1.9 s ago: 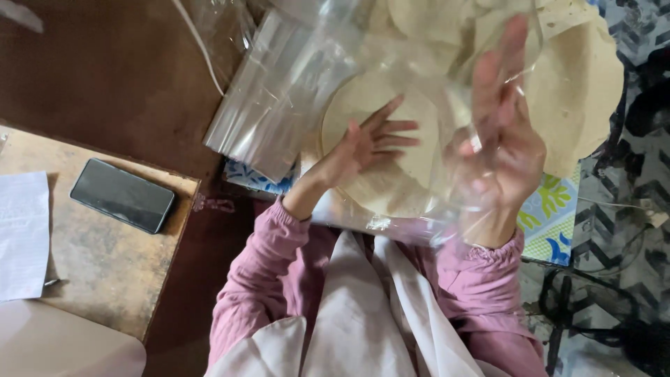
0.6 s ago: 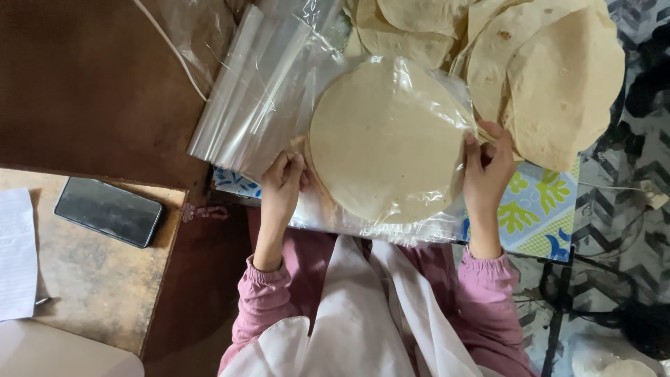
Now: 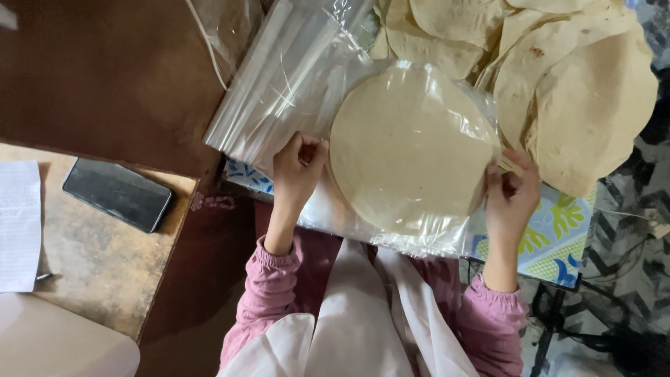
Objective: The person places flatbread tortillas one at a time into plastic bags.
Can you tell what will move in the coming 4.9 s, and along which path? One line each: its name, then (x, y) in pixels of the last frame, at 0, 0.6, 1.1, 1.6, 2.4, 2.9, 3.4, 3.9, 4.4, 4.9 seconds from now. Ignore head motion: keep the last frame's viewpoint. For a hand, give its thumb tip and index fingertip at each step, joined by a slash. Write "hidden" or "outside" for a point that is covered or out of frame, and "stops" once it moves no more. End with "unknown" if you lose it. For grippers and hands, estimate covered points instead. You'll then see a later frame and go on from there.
tortilla with a large brown spot: (594, 110) (594, 110) (602, 108) (601, 97) (560, 216) (575, 241) (551, 288) (280, 296) (407, 285) (469, 223)
tortilla with small brown specks: hidden hidden hidden hidden (629, 254) (643, 293) outside (669, 254) (617, 148) (617, 148)
left hand: (325, 143)/(318, 149) (322, 134)/(312, 148) (277, 135)/(307, 157) (257, 148)/(297, 155) (592, 312)/(585, 210) (544, 282)/(561, 262) (443, 218)/(469, 213) (291, 337)/(315, 323) (369, 317)/(366, 313) (371, 175)/(416, 176)
right hand: (493, 164)/(509, 154) (488, 165)/(491, 158) (528, 148)/(569, 121) (574, 138)/(580, 128) (578, 290)/(581, 256) (610, 308)/(625, 286) outside unknown

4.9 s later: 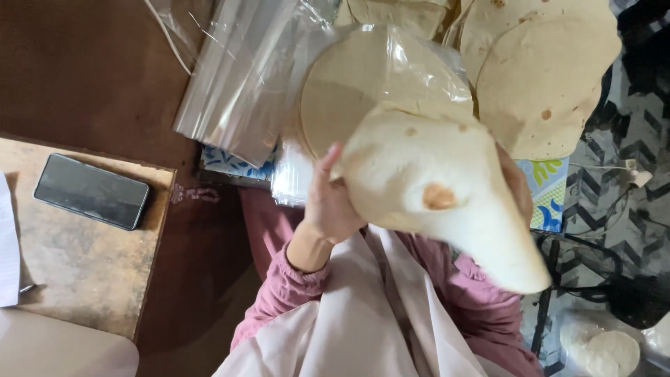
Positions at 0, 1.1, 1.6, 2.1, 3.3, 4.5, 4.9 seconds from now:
tortilla with a large brown spot: (440, 188) (457, 169) (396, 116) (392, 120) stops
clear plastic sheet: hidden hidden hidden hidden hidden (248, 77) (270, 78)
left hand: (341, 151)/(387, 149) (355, 103)/(354, 100) (328, 96)/(323, 76) (319, 95)/(314, 89) (404, 202)/(406, 168) (279, 89)/(266, 61) (302, 104)/(291, 114)
right hand: (471, 227)/(446, 186) (572, 129)/(575, 95) (471, 114)/(477, 66) (464, 113)/(468, 78) (388, 121)/(382, 84) (395, 99)/(395, 63) (383, 129)/(423, 59)

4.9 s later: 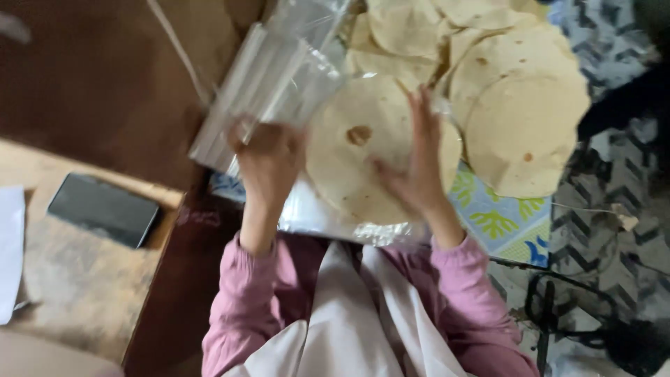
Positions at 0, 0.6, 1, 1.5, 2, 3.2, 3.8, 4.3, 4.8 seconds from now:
tortilla with small brown specks: (521, 134) (521, 134) (521, 134) (521, 134) (521, 134) (521, 134) (521, 134) (530, 130) (524, 93)
clear plastic sheet: (274, 110) (443, 239) (427, 206) (375, 161) stops
left hand: (302, 133)/(292, 142) (371, 263)/(371, 250) (312, 186)/(317, 175) (316, 104)/(313, 114) (322, 86)/(317, 96) (308, 163)/(277, 119) (368, 171)/(327, 111) (369, 172)/(327, 110) (363, 153)/(346, 114)
right hand: (374, 157)/(408, 98) (562, 235)/(554, 237) (574, 193)/(614, 183) (458, 133)/(471, 119) (451, 123)/(466, 111) (464, 151)/(488, 113) (441, 144)/(444, 116) (531, 151)/(529, 137) outside/(660, 17)

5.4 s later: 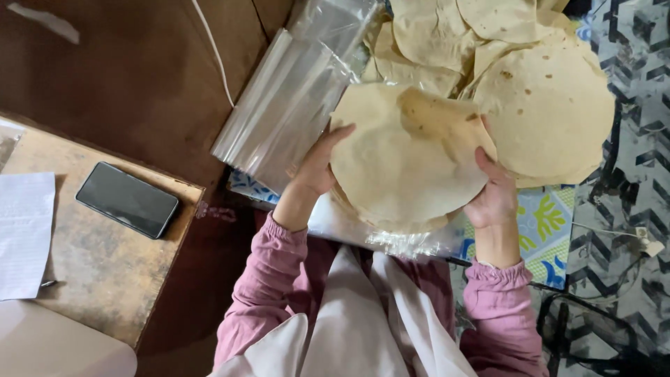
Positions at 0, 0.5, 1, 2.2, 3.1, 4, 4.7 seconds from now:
tortilla with small brown specks: (410, 152) (417, 155) (400, 156) (383, 165) stops
small stack of tortillas: (544, 110) (544, 110) (544, 110) hidden (524, 113) hidden (515, 211)
left hand: (347, 124)/(361, 119) (340, 154)/(347, 115) (342, 165)/(316, 107) (379, 192)/(367, 154) (373, 173)/(363, 131) (378, 178)/(369, 139) (379, 177)/(370, 137)
right hand: (482, 149)/(477, 121) (493, 162)/(479, 143) (454, 185)/(483, 134) (335, 90)/(341, 69) (582, 67)/(601, 85) unknown

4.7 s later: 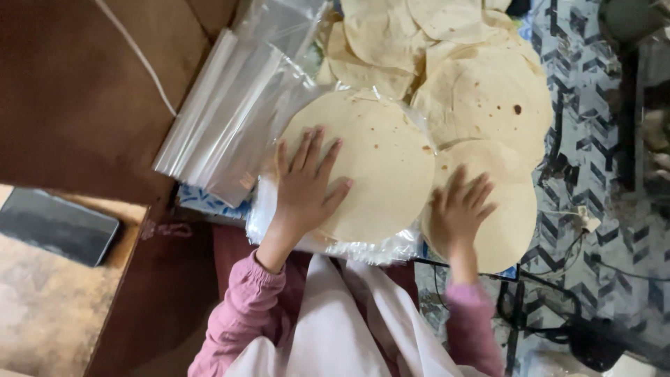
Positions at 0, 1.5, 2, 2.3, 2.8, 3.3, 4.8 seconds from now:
small stack of tortillas: (482, 206) (459, 227) stops
clear plastic sheet: hidden (405, 218) (396, 204) (407, 176) (417, 160) (469, 190) (346, 179)
tortilla with several brown spots: (482, 204) (464, 217) stops
left hand: (348, 183)/(336, 141) (332, 224)/(345, 216) (328, 214)/(328, 179) (253, 192)/(253, 176) (256, 165)/(252, 144) (242, 124)/(228, 82) (271, 142)/(273, 147)
right hand: (443, 191)/(465, 169) (394, 198)/(379, 181) (412, 195)/(410, 196) (508, 186)/(498, 189) (503, 199)/(476, 212) (540, 202)/(521, 164) (433, 177)/(473, 144)

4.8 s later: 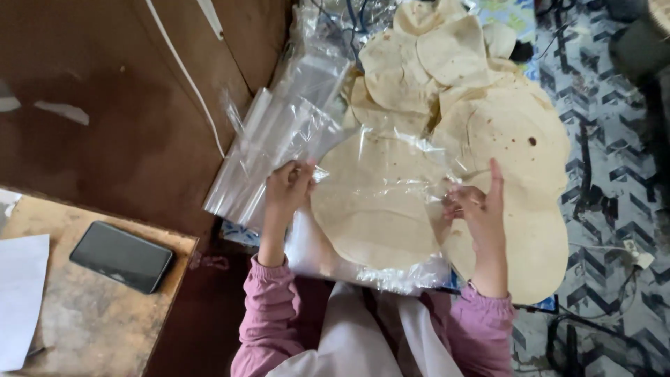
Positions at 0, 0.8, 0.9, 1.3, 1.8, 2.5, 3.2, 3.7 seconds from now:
tortilla with several brown spots: (508, 239) (508, 239) (508, 239) (508, 239) (509, 245) (526, 227) (510, 239) (509, 237)
left hand: (311, 166)/(312, 171) (305, 233)/(294, 219) (304, 234)/(292, 222) (329, 214)/(316, 198) (417, 258)/(400, 188) (413, 246)/(398, 211) (418, 245)/(393, 209) (413, 242)/(390, 209)
right hand: (458, 192)/(494, 161) (448, 252)/(461, 212) (447, 255)/(460, 214) (543, 226)/(572, 216) (552, 240)/(558, 234) (503, 244)/(508, 240) (445, 241)/(449, 235) (451, 248)/(451, 237)

